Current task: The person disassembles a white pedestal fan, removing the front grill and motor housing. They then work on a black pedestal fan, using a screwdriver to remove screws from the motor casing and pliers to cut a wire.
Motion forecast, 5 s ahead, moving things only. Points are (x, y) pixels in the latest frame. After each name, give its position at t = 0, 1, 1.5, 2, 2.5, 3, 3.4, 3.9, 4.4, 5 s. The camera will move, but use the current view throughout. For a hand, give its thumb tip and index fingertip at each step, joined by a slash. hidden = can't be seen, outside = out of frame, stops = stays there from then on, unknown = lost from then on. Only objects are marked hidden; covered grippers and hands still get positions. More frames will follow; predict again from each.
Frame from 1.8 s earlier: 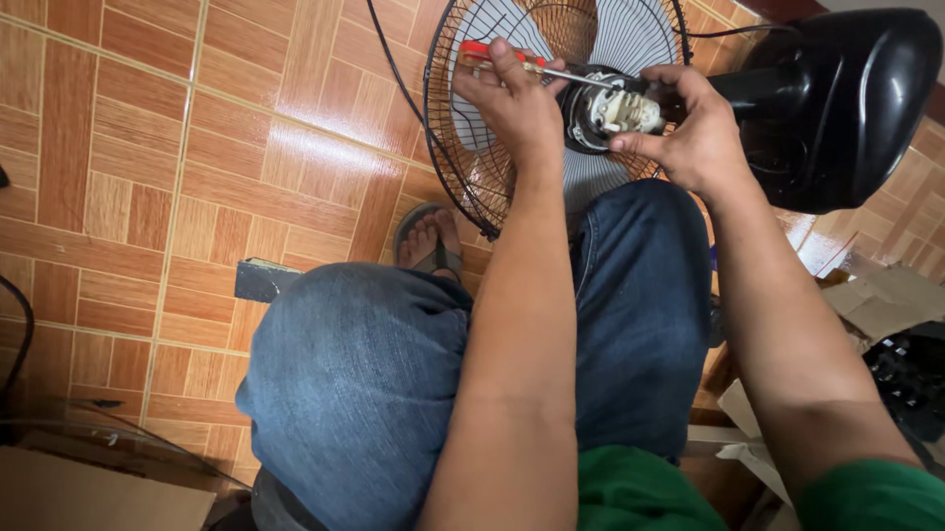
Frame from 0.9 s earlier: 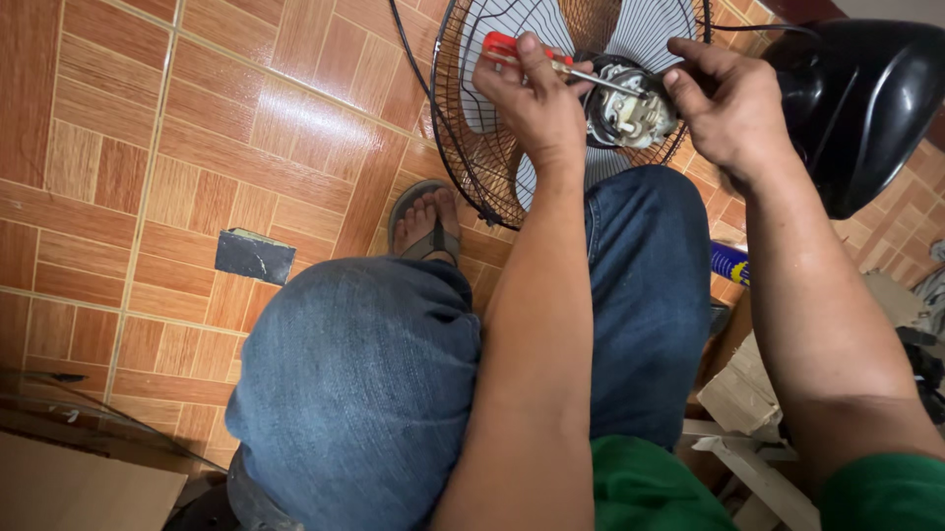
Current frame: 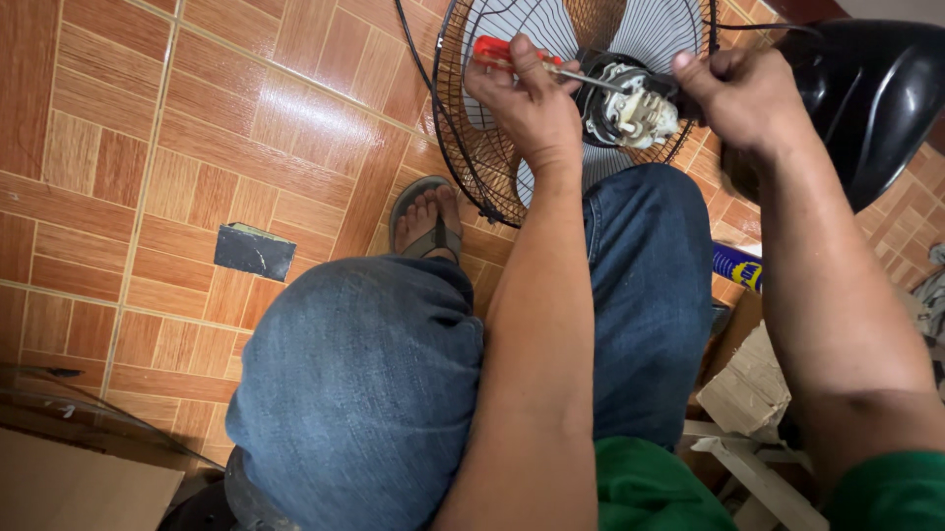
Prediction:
red-handled screwdriver: (546, 65) (550, 66) (551, 69) (552, 63) (553, 64) (553, 47) (561, 46) (563, 39) (566, 57) (615, 63)
left hand: (523, 42)/(490, 48) (527, 45)/(497, 48) (525, 44)/(497, 47) (523, 43)/(492, 44) (526, 38)/(499, 43) (567, 27)/(513, 25) (577, 22)/(526, 10) (581, 16)/(526, 3) (591, 46)/(548, 21) (628, 76)/(605, 23)
right hand: (685, 66)/(693, 91) (675, 75)/(674, 79) (690, 66)/(673, 74) (673, 69)/(668, 55) (669, 56)/(662, 57) (651, 98)/(674, 76) (648, 94)/(667, 72) (646, 86)/(662, 65) (653, 80)/(666, 86) (632, 84)/(656, 94)

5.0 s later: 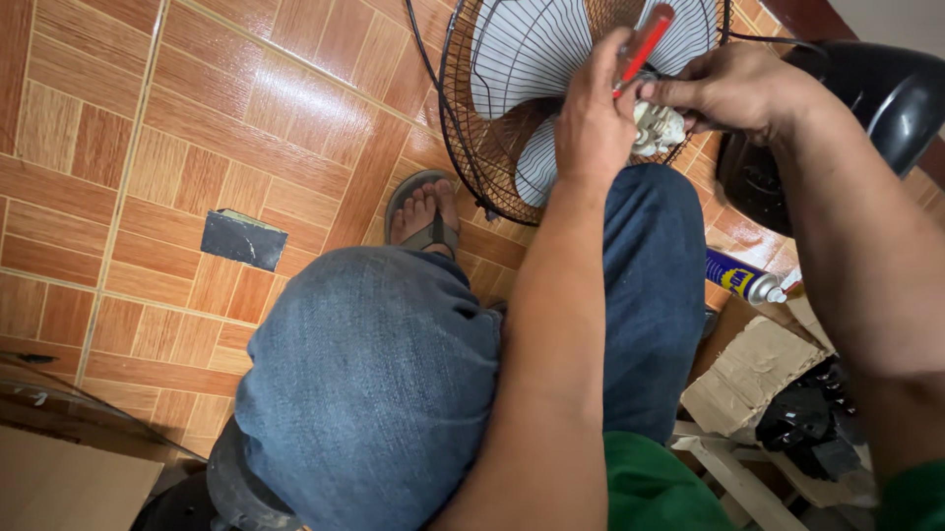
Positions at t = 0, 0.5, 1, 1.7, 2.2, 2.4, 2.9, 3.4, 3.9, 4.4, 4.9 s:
red-handled screwdriver: (628, 71) (625, 67) (634, 64) (578, 91) (542, 92) (489, 70) (353, 84) outside outside hidden outside
black pedestal fan: (641, 115) (635, 116) (638, 115) (611, 133) (596, 120) (596, 111) (559, 109) (792, 74) outside outside outside
black fan capacitor: hidden hidden hidden (617, 116) (596, 105) (612, 96) (716, 120) (863, 154) outside outside (856, 238)
left hand: (640, 84)/(621, 31) (627, 89)/(625, 44) (630, 91)/(632, 42) (583, 116)/(588, 76) (558, 116)/(559, 73) (515, 81)/(496, 59) (375, 68)/(356, 71) outside outside outside outside
right hand: (644, 91)/(665, 103) (643, 102)/(672, 112) (650, 89)/(669, 104) (638, 127)/(628, 124) (626, 111)/(609, 100) (599, 140)/(616, 97) (575, 157)/(622, 103) (747, 136)/(828, 91) (803, 211)/(874, 163) (809, 231)/(880, 188) (911, 246)/(846, 213)

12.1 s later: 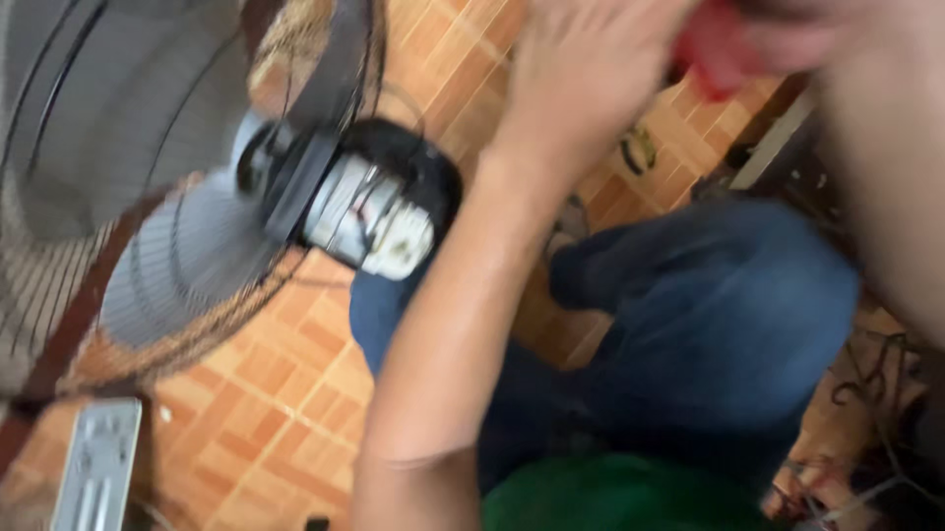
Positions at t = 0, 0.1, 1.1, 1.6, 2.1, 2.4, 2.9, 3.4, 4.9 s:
red-handled screwdriver: (716, 52) (637, 59) (534, 159) stops
yellow-handled pliers: (636, 146) (636, 146) (584, 138) (621, 137) (573, 167) (493, 218) (467, 245) (457, 244) (462, 237)
left hand: (639, 34)/outside (618, 41)/outside (510, 226)/(497, 211) (538, 201)/(525, 198) (521, 207)/(519, 196) (424, 216)/(433, 197) (417, 202)/(413, 182) stops

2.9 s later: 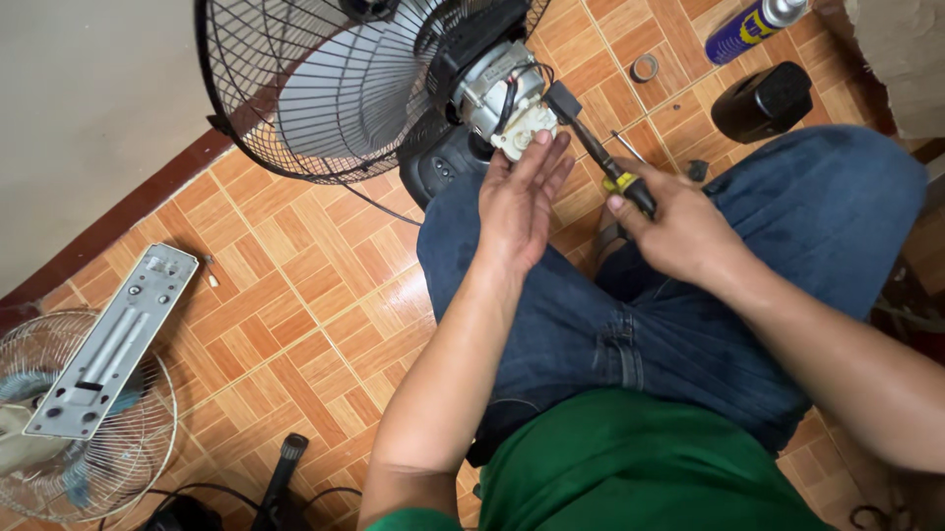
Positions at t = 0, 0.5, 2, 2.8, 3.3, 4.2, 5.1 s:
yellow-handled pliers: (613, 173) (604, 168) (607, 165) (577, 172) (572, 165) (628, 158) (551, 161)
black fan capacitor: (563, 102) (563, 102) (563, 102) (563, 102) (563, 102) (608, 82) (432, 116)
left hand: (539, 139)/(532, 125) (544, 142)/(534, 118) (548, 140)/(538, 123) (550, 127)/(535, 114) (551, 124)/(526, 111) (544, 181)/(526, 171) (427, 119)/(438, 107)
right hand: (611, 204)/(615, 163) (600, 202)/(608, 156) (591, 197)/(591, 182) (553, 188)/(567, 176) (555, 183)/(566, 174) (609, 195)/(626, 153) (562, 195)/(563, 158)

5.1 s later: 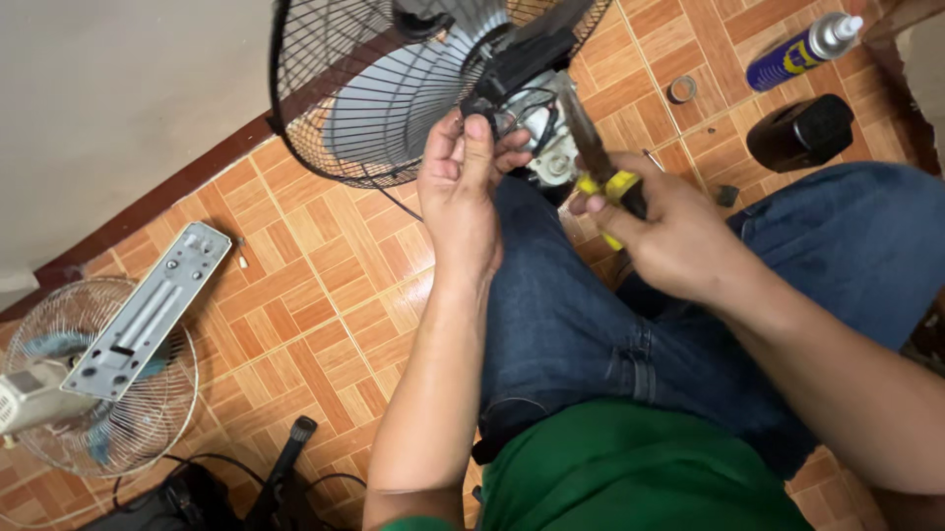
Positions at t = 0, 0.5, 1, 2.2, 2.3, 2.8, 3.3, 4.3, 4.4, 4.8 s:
yellow-handled pliers: (598, 170) (549, 185) (531, 164) (552, 182) (564, 180) (534, 178) stops
black fan capacitor: (481, 118) (463, 147) (461, 153) (453, 154) (455, 159) (465, 170) (467, 175) (469, 179) stops
left hand: (473, 121)/(484, 110) (454, 142)/(473, 138) (456, 150)/(473, 143) (443, 150)/(472, 149) (439, 148)/(473, 149) (456, 159)/(488, 159) (460, 166)/(490, 166) (458, 169)/(486, 159) (457, 170)/(483, 160) (461, 176)/(487, 165)
right hand: (596, 205)/(598, 169) (540, 209)/(533, 184) (517, 188)/(509, 162) (543, 190)/(515, 189) (550, 204)/(527, 193) (529, 204)/(539, 164) (515, 194)/(509, 164) (525, 184)/(501, 177) (528, 190)/(509, 180) (532, 205)/(519, 169)

